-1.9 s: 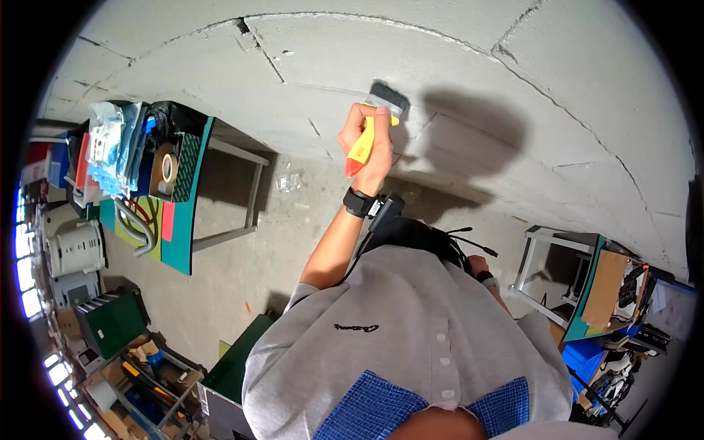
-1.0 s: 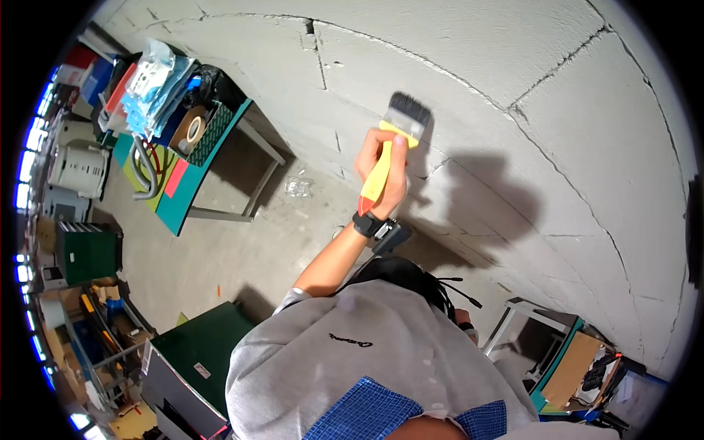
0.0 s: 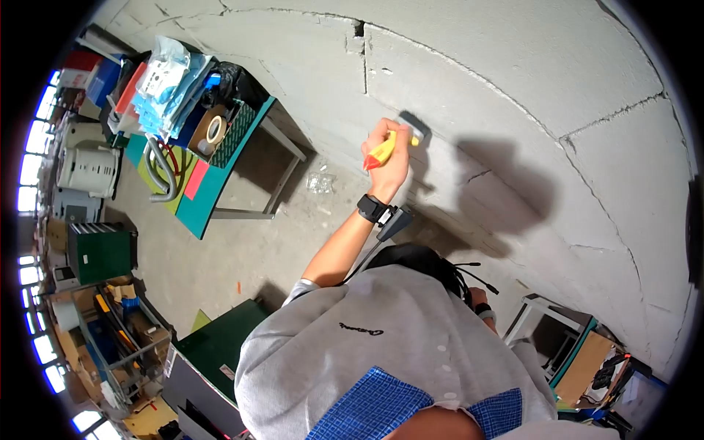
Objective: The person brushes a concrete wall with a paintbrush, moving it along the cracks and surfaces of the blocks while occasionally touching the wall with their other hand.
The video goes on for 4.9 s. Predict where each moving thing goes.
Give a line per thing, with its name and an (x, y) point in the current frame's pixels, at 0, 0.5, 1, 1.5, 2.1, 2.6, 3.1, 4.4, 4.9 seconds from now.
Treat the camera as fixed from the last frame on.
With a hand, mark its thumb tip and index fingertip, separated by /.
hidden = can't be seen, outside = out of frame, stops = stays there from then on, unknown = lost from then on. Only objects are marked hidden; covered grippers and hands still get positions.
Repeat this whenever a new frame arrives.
yellow-handled paintbrush: (394, 141) (369, 111) (351, 82) (347, 105) (353, 106) (351, 120) (359, 124) (443, 176) (493, 209)
left hand: (403, 121)/(401, 132) (379, 93)/(378, 101) (354, 64)/(357, 75) (357, 84)/(356, 96) (361, 89)/(361, 98) (357, 101)/(357, 111) (365, 107)/(367, 117) (457, 172)/(451, 172) (504, 212)/(499, 208)
right hand: (462, 288)/(460, 287) (457, 282)/(454, 282) (451, 281)/(449, 283) (448, 279)/(448, 279) (450, 285)/(449, 287) (449, 288)/(448, 290) (452, 293)/(450, 294) (448, 314)/(445, 313) (460, 310)/(458, 308)

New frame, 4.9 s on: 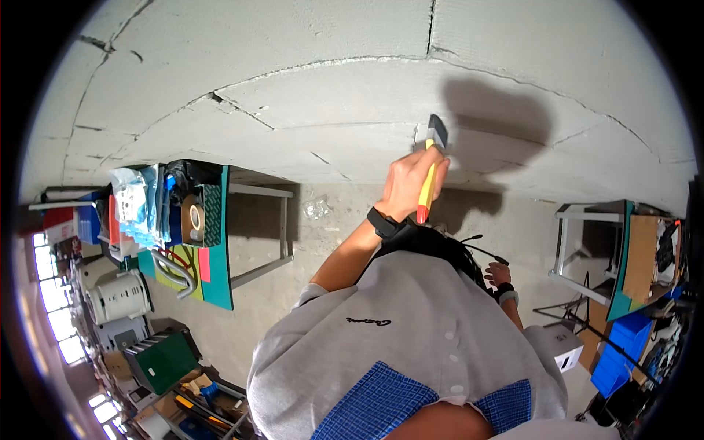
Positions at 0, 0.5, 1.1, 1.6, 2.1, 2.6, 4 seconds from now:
yellow-handled paintbrush: (431, 163) (433, 184) (323, 218) (194, 176) (226, 144) (258, 148) (226, 146)
left hand: (445, 158)/(437, 158) (441, 183)/(431, 174) (318, 246)/(304, 212) (246, 288)/(246, 280) (253, 274)/(253, 268) (249, 231)/(252, 223) (241, 225)/(245, 221)
right hand: (488, 261)/(486, 260) (438, 217)/(452, 166) (325, 215)/(321, 194) (188, 175)/(185, 162) (220, 146)/(217, 137) (254, 142)/(245, 130) (226, 141)/(221, 134)

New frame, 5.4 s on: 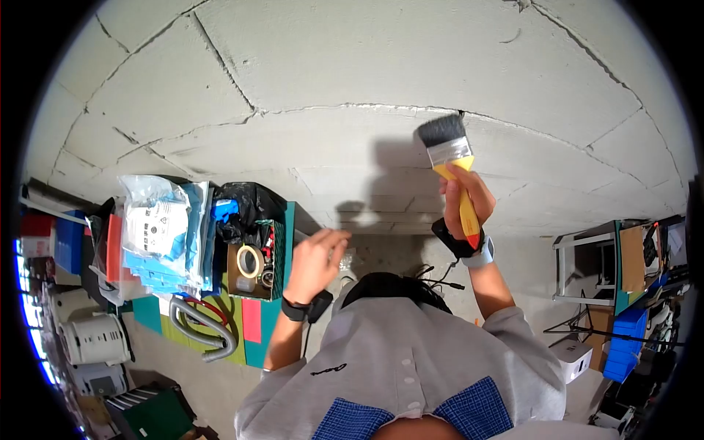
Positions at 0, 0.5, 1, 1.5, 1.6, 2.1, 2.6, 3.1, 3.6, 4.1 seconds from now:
yellow-handled paintbrush: (456, 176) (456, 182) (463, 180) (462, 179) (464, 180) (461, 174) (477, 178) (469, 185) (446, 187) (440, 207)
right hand: (448, 174)/(448, 161) (451, 177)/(447, 168) (460, 174)/(455, 165) (463, 173)/(456, 166) (462, 173)/(454, 165) (460, 172)/(454, 163) (477, 177)/(471, 167) (462, 185)/(460, 172) (444, 187)/(443, 178) (436, 202)/(434, 193)

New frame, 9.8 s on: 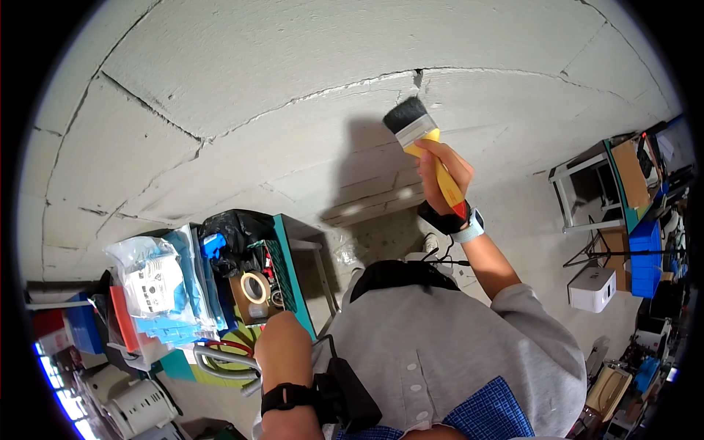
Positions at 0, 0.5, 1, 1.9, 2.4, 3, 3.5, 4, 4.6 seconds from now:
yellow-handled paintbrush: hidden hidden (407, 150) (360, 151) (300, 174) (328, 155) (339, 165) (394, 152) (329, 164)

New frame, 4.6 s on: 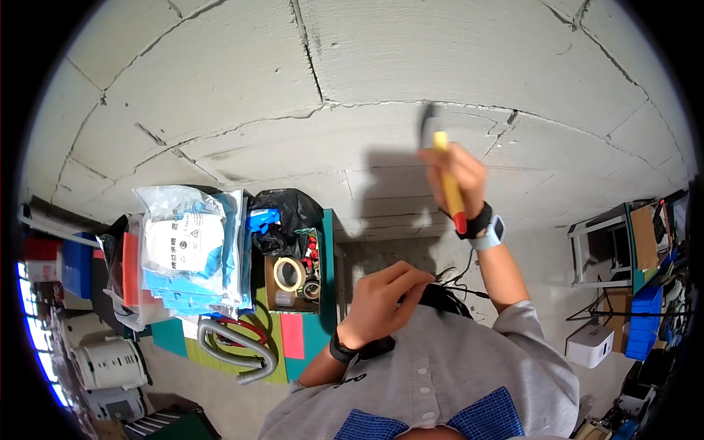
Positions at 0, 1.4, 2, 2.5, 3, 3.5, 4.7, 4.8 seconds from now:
yellow-handled paintbrush: (443, 163) (516, 178) (498, 173) (507, 176) (494, 160) (474, 166) (453, 162) (462, 165)
left hand: (418, 282)/(428, 277) (458, 309)/(474, 302) (475, 344)/(487, 323) outside (527, 426)/(528, 432) (433, 287)/(444, 279) (425, 282)/(432, 274) (442, 281)/(446, 275)
right hand: (443, 160)/(431, 151) (511, 171)/(503, 159) (489, 167)/(481, 159) (499, 169)/(491, 161) (484, 155)/(477, 145) (470, 158)/(461, 152) (446, 158)/(436, 151) (456, 164)/(448, 156)

